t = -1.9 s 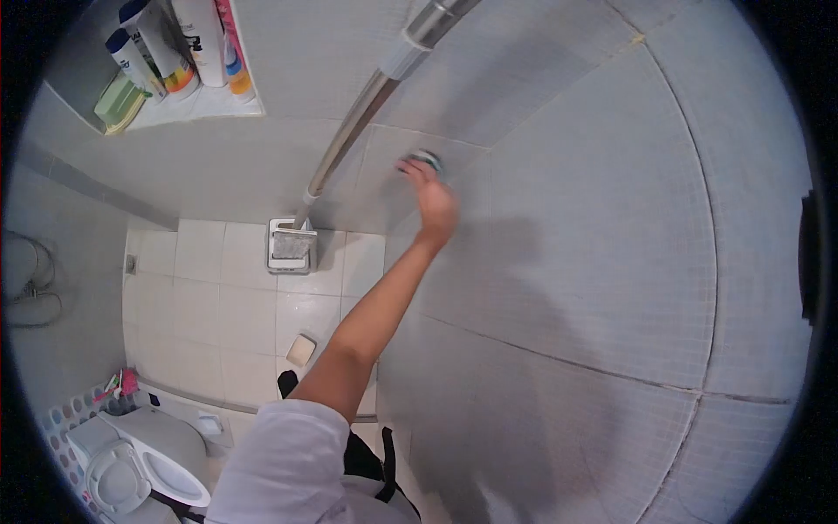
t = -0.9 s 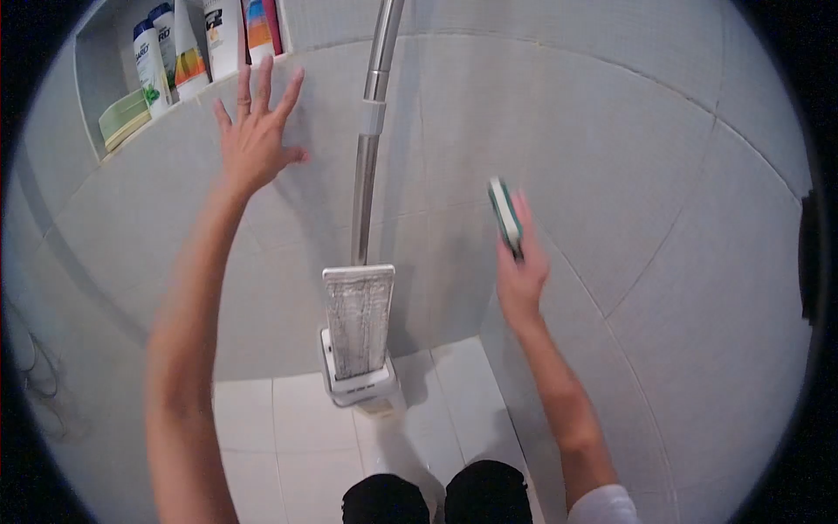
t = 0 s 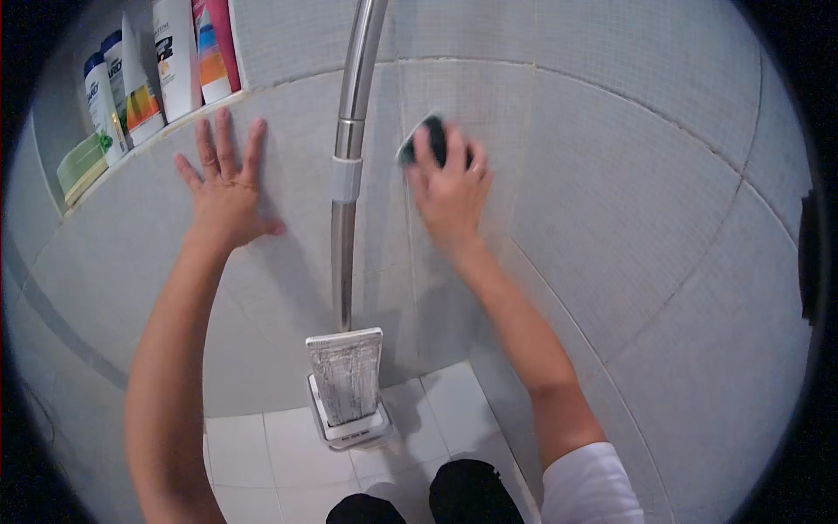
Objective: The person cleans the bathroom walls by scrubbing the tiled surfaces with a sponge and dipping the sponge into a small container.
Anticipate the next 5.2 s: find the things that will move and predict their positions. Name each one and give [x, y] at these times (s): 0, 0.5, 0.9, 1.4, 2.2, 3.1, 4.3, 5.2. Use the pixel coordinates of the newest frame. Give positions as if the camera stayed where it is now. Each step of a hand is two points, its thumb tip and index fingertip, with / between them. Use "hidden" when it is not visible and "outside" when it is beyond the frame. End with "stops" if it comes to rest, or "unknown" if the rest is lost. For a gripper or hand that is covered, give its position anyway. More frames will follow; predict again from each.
green and white scrub sponge: [429, 141] [421, 78] [490, 83] [435, 138] [451, 128] [425, 283] [407, 209] [469, 289]
right hand: [413, 166]/[417, 131] [401, 121]/[403, 83] [470, 106]/[490, 77] [426, 156]/[437, 129] [440, 150]/[441, 121] [435, 285]/[442, 264] [396, 217]/[404, 192] [452, 294]/[468, 281]

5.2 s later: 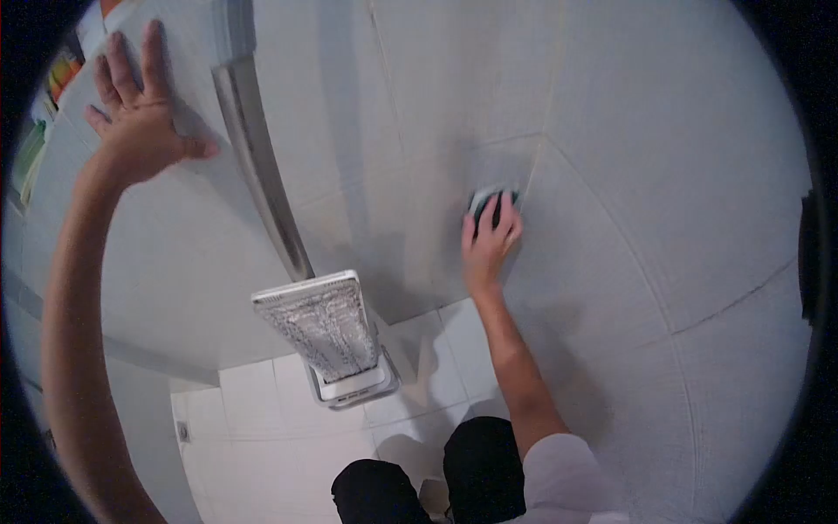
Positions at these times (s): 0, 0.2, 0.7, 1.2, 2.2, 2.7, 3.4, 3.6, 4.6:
green and white scrub sponge: [492, 207] [522, 114] [490, 238] [492, 221] [487, 161] [524, 269] [566, 158] [528, 216] outside
left hand: [192, 123]/[155, 19] [190, 130]/[152, 19] [190, 109]/[156, 31] [195, 149]/[133, 43] [199, 120]/[151, 10] [201, 155]/[151, 29] [205, 157]/[157, 33] [185, 150]/[168, 49] unknown
right hand: [470, 214]/[490, 196] [488, 125]/[519, 101] [476, 236]/[505, 225] [485, 214]/[513, 202] [490, 175]/[488, 143] [529, 278]/[530, 263] [558, 187]/[562, 157] [535, 227]/[534, 202] outside

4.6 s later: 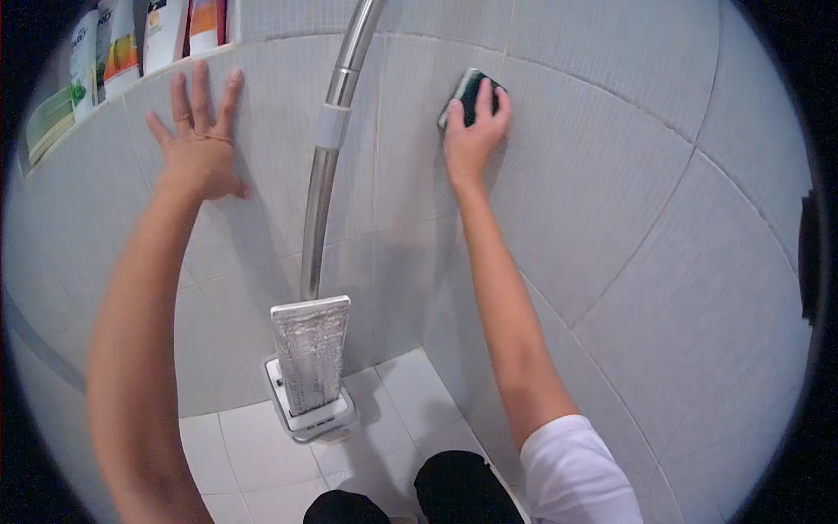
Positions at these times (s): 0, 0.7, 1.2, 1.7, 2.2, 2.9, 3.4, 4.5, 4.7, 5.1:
green and white scrub sponge: [471, 98] [469, 171] [465, 125] [526, 73] [522, 237] [586, 231] [563, 245] [559, 133] [479, 210] [455, 186]
right hand: [455, 112]/[483, 91] [469, 161]/[480, 142] [461, 160]/[470, 122] [522, 91]/[524, 58] [533, 259]/[532, 224] [578, 259]/[579, 223] [559, 271]/[551, 239] [558, 159]/[557, 125] [476, 230]/[471, 208] [439, 207]/[453, 175]

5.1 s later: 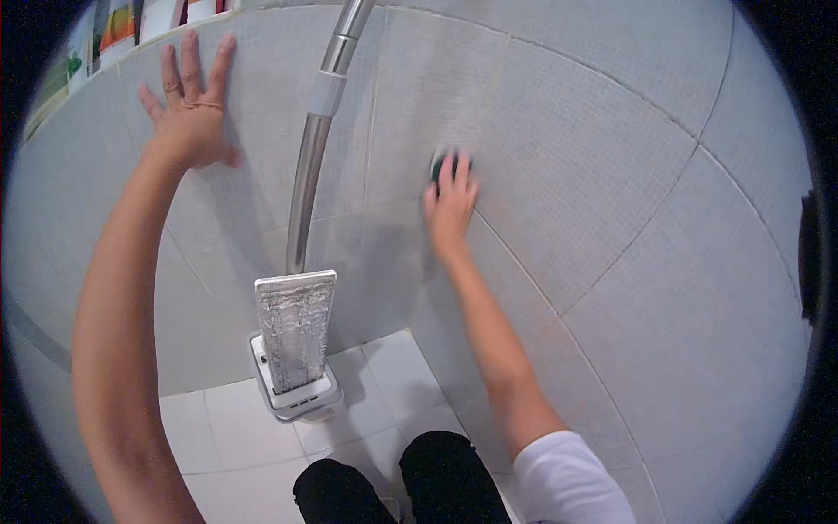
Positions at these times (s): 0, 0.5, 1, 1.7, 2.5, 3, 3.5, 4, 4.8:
green and white scrub sponge: [449, 166] [452, 79] [481, 12] [491, 23] outside outside hidden [525, 166] [373, 312]
left hand: [216, 165]/[232, 42] [225, 170]/[227, 41] [231, 169]/[224, 42] [230, 171]/[222, 42] [227, 173]/[220, 41] [230, 169]/[220, 42] [228, 173]/[222, 42] [224, 171]/[228, 40] [258, 397]/[253, 394]
right hand: [432, 187]/[448, 155] [439, 102]/[441, 71] [459, 34]/[484, 6] [477, 37]/[496, 15] [443, 18]/outside outside unknown

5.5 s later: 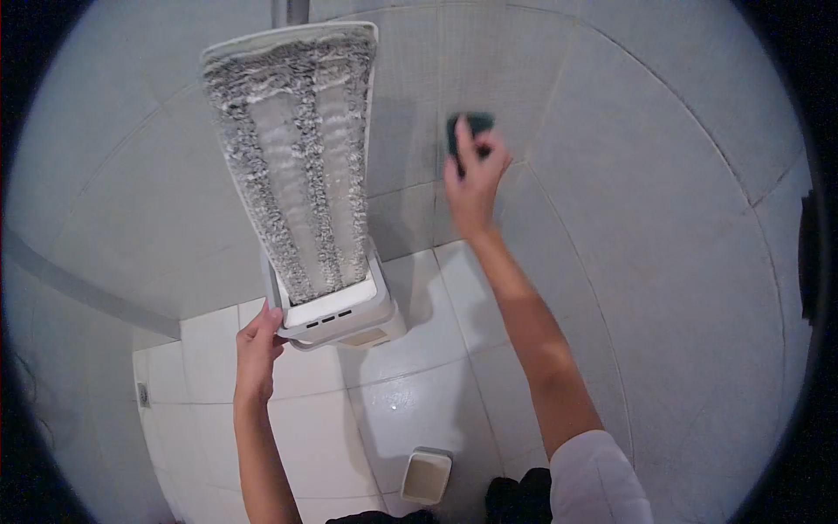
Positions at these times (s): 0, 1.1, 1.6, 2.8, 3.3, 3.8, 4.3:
green and white scrub sponge: [470, 135] [523, 107] [503, 127] [518, 285] [508, 254] [490, 318] [504, 360]
white mop bucket with flat mop: [330, 299] [343, 291] [349, 289] [334, 309] [336, 307] [336, 306] [329, 301]
right hand: [449, 160]/[457, 120] [488, 113]/[513, 95] [473, 136]/[501, 110] [512, 303]/[511, 290] [508, 268]/[505, 250] [496, 337]/[486, 314] [508, 372]/[506, 348]

